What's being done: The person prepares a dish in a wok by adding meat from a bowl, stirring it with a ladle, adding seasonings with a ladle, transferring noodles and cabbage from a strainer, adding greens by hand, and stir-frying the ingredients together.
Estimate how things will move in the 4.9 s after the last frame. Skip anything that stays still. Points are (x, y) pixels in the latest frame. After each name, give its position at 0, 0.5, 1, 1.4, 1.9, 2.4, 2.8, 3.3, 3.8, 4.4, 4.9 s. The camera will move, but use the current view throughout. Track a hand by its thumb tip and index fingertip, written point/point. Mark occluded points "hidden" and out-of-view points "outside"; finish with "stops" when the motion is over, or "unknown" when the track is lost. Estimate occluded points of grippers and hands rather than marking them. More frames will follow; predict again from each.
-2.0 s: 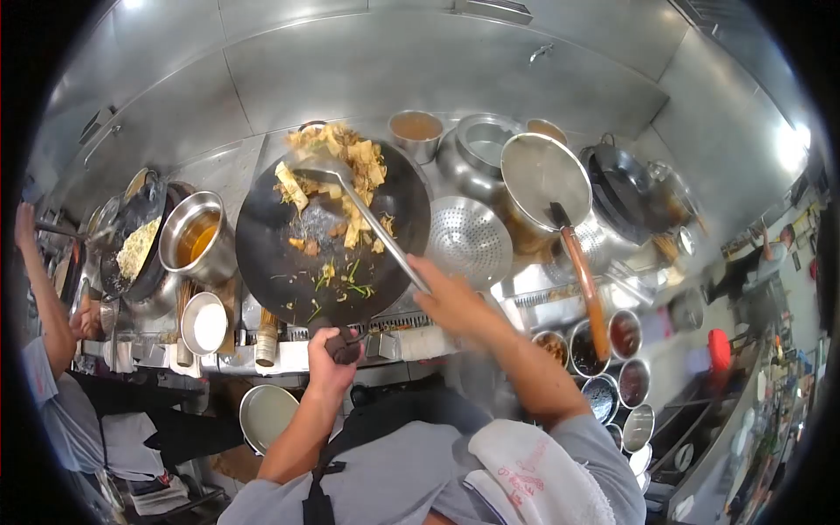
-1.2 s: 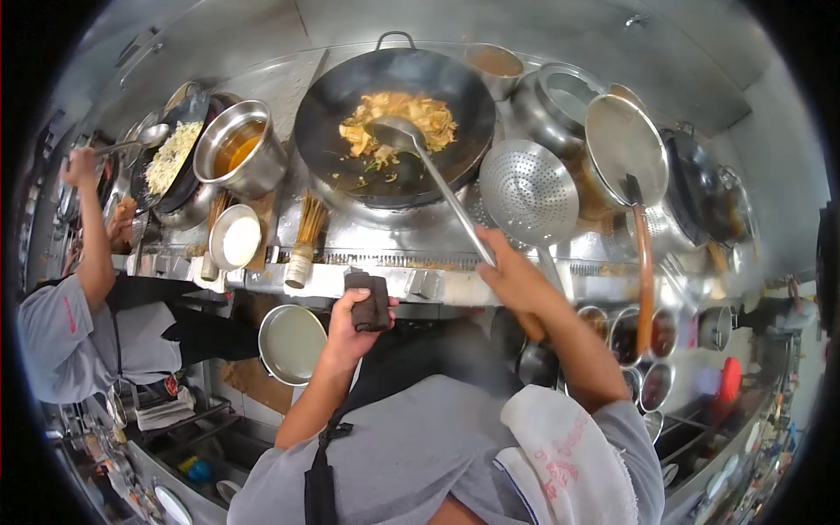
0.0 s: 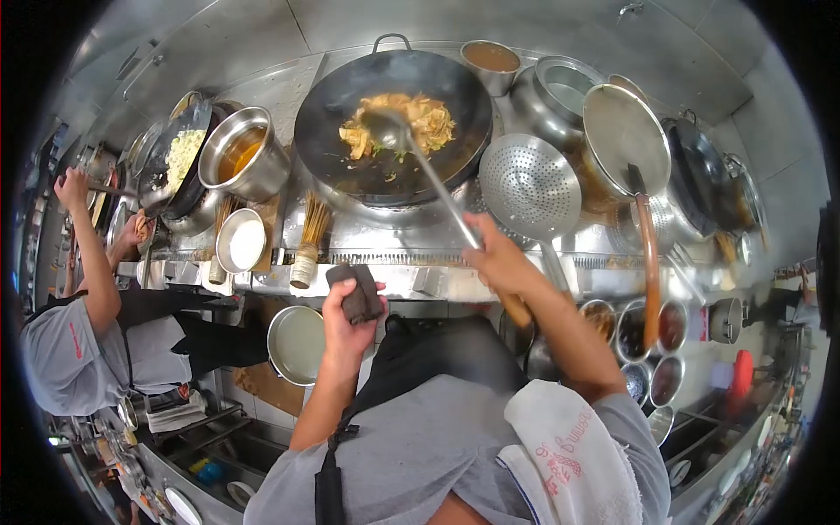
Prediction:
black wok: (392, 127) (383, 123) (386, 124) (391, 160) (391, 154) (391, 132) (402, 130) (389, 142) (389, 161) (396, 140) (394, 130)
long steel ladle with wooden handle: (441, 192) (455, 181) (408, 181) (455, 179) (492, 184) (461, 194) (467, 181) (460, 169) (455, 175) (459, 205) (464, 199)
dark folded cloth: (356, 293) (381, 212) (388, 211) (384, 297) (379, 289) (379, 229) (378, 235) (376, 267) (371, 296) (379, 242) (385, 221)
left hand: (349, 280)/(367, 275) (366, 182)/(383, 191) (382, 185)/(395, 187) (374, 270)/(377, 264) (370, 265)/(376, 248) (370, 205)/(374, 207) (368, 212)/(372, 212) (370, 251)/(373, 247) (367, 273)/(371, 268) (369, 212)/(372, 214) (377, 199)/(382, 202)
right hand: (466, 254)/(468, 218) (483, 265)/(489, 230) (439, 246)/(439, 214) (498, 257)/(496, 215) (538, 261)/(530, 221) (507, 251)/(490, 215) (504, 231)/(481, 200) (507, 234)/(491, 197) (502, 242)/(494, 200) (516, 260)/(501, 225) (511, 252)/(496, 216)

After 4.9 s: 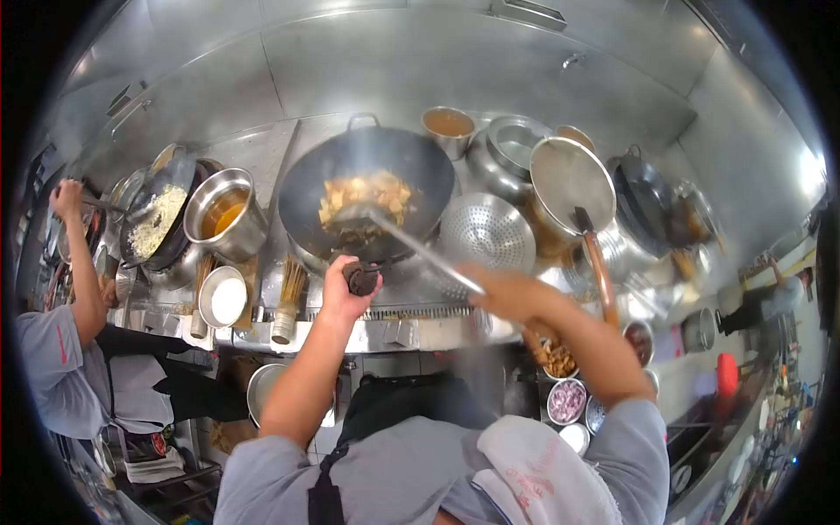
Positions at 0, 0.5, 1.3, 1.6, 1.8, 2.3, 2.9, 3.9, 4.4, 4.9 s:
black wok: (366, 196) (352, 192) (351, 188) (354, 191) (357, 218) (364, 219) (364, 209) (361, 197) (365, 199) (366, 217)
long steel ladle with wooden handle: (428, 253) (429, 211) (375, 218) (421, 239) (404, 236) (418, 249) (420, 261) (419, 243) (421, 233) (418, 231)
dark folded cloth: (360, 277) (358, 272) (361, 270) (359, 273) (353, 341) (350, 342) (345, 317) (358, 288) (356, 309) (354, 335)
left hand: (352, 257)/(356, 261) (352, 252)/(353, 253) (351, 250)/(355, 252) (349, 252)/(358, 255) (344, 319)/(355, 308) (344, 311)/(350, 309) (364, 316)/(359, 306) (351, 266)/(357, 268) (347, 289)/(353, 286) (348, 313)/(354, 309)
right hand: (472, 294)/(456, 266) (439, 255)/(441, 223) (375, 253)/(384, 229) (452, 293)/(443, 262) (448, 299)/(443, 264) (459, 312)/(450, 274) (482, 316)/(464, 281) (462, 302)/(451, 271) (455, 284)/(449, 250) (457, 289)/(452, 257)

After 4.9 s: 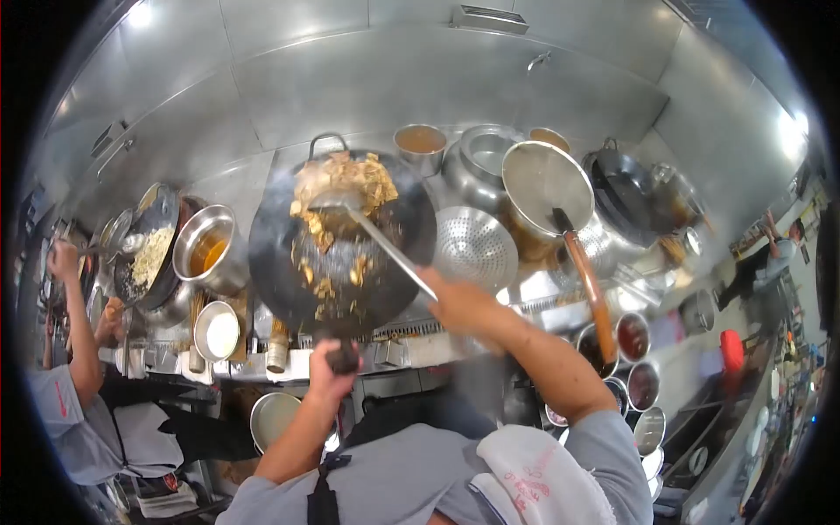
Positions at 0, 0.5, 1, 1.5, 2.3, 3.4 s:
black wok: (343, 243) (334, 250) (331, 236) (337, 226) (334, 233) (340, 251)
long steel ladle with wooden handle: (392, 252) (393, 267) (391, 279) (396, 275) (393, 280) (391, 259)
dark folded cloth: (343, 358) (350, 367) (338, 330) (340, 311) (338, 319) (345, 371)
left hand: (335, 338)/(340, 334) (336, 338)/(344, 330) (325, 307)/(332, 309) (331, 291)/(337, 293) (326, 296)/(331, 299) (338, 350)/(343, 346)
right hand: (436, 305)/(429, 274) (452, 312)/(438, 279) (450, 321)/(432, 284) (455, 319)/(440, 287) (450, 318)/(433, 286) (437, 313)/(431, 280)

